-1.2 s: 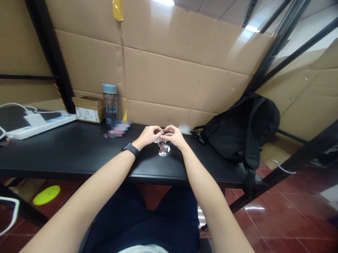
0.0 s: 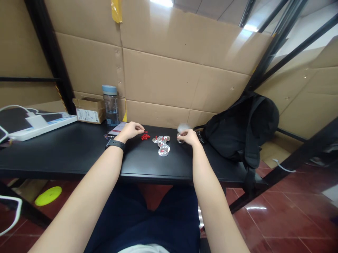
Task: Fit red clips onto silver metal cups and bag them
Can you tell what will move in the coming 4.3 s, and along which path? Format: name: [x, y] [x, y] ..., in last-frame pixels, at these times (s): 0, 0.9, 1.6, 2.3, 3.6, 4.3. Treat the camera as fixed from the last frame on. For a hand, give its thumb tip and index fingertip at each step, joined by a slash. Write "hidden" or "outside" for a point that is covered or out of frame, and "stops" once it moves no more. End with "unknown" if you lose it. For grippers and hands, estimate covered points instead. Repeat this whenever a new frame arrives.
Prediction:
silver metal cup: hidden [164, 147] [166, 136] [164, 136] [181, 140] hidden
small red clip: hidden hidden [164, 133] [161, 134] [144, 133] hidden
left hand: [145, 132]/[144, 131] [146, 131]/[146, 130] [163, 136]/[162, 135] [161, 136]/[161, 135] [144, 134]/[145, 134] [142, 134]/[146, 134]
right hand: [177, 138]/[180, 136] [165, 154]/[161, 147] [165, 133]/[167, 134] [160, 142]/[160, 130] [179, 144]/[182, 139] [169, 144]/[170, 145]

